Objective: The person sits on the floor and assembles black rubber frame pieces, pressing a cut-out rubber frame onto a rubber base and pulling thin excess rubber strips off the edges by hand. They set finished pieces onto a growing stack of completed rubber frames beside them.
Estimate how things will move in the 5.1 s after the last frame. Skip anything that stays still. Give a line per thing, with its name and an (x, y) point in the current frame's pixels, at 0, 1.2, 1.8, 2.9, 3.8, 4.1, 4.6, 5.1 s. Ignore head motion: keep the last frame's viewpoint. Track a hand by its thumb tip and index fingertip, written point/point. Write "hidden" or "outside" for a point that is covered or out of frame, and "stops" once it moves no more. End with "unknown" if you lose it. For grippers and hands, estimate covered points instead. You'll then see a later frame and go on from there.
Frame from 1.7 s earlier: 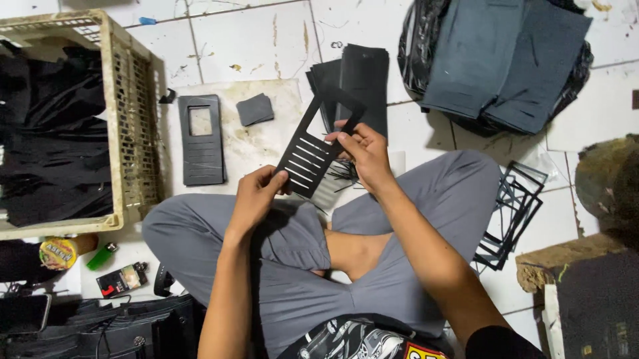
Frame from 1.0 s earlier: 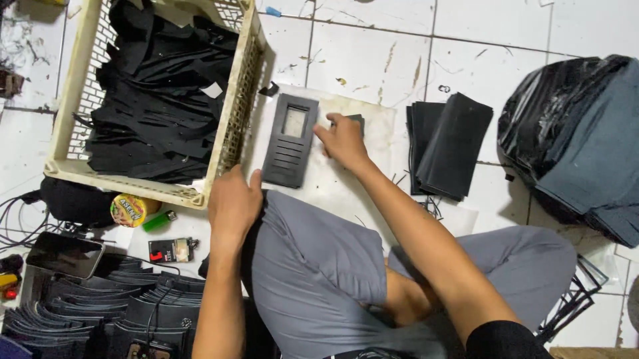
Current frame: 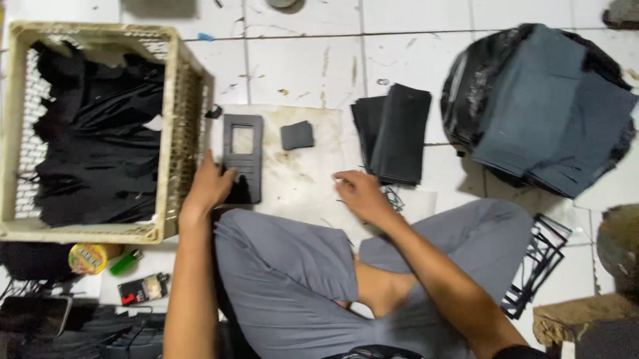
black rubber panel with window: (401, 134) (417, 132) (358, 193) (367, 207) (358, 218) (358, 231) (354, 250) (358, 195)
small black rubber rectangle: hidden hidden hidden (364, 191) (400, 168) (377, 167) (300, 132) (296, 129)
left hand: (234, 171)/(210, 153) (382, 191)/(383, 173) (338, 163)/(347, 166) (351, 172)/(357, 184) (361, 180)/(358, 185) (366, 199)/(358, 196) (362, 210)/(358, 213) (350, 163)/(360, 169)
right hand: (341, 187)/(333, 177) (429, 162)/(430, 164) (379, 214)/(385, 181) (378, 186)/(397, 154) (421, 168)/(421, 166) (392, 172)/(396, 157) (317, 141)/(319, 138) (394, 165)/(407, 149)

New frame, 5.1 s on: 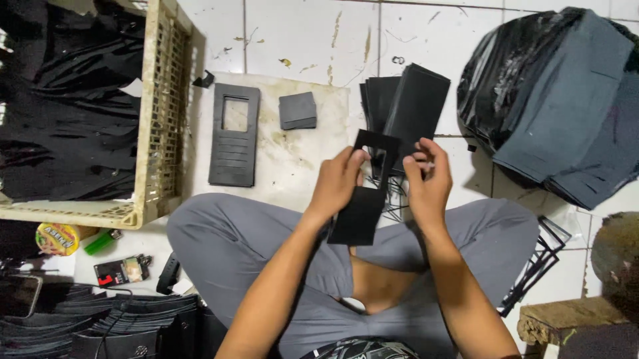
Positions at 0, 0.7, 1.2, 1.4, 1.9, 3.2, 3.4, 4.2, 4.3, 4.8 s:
black rubber panel with window: (364, 189) (364, 208) (367, 217) (368, 218) (374, 215) (366, 206) (367, 206) (384, 201) (388, 202) (351, 148)
left hand: (359, 154)/(368, 161) (355, 151)/(362, 158) (387, 181)/(377, 174) (383, 180)/(375, 177) (386, 184)/(381, 179) (364, 159)/(370, 158) (363, 163)/(362, 165) (370, 161)/(372, 147) (388, 178)/(389, 174) (336, 139)/(341, 143)
right hand: (406, 158)/(422, 142) (399, 169)/(395, 169) (390, 176)/(388, 174) (390, 170)/(387, 169) (403, 164)/(398, 160) (371, 180)/(374, 172) (374, 177)/(376, 169) (405, 163)/(400, 161) (411, 161)/(404, 156) (374, 201)/(367, 193)

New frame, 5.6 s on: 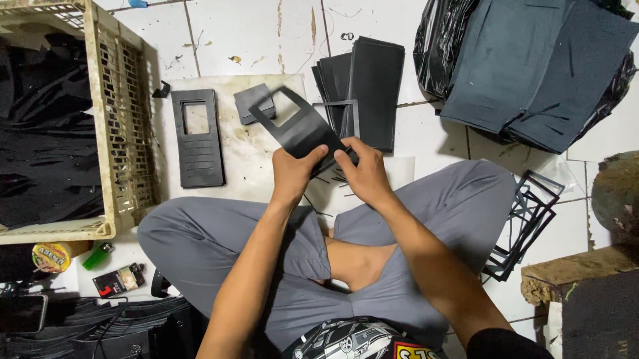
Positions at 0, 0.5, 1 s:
right hand: (339, 152)/(337, 149) (343, 161)/(331, 156) (316, 181)/(320, 178)

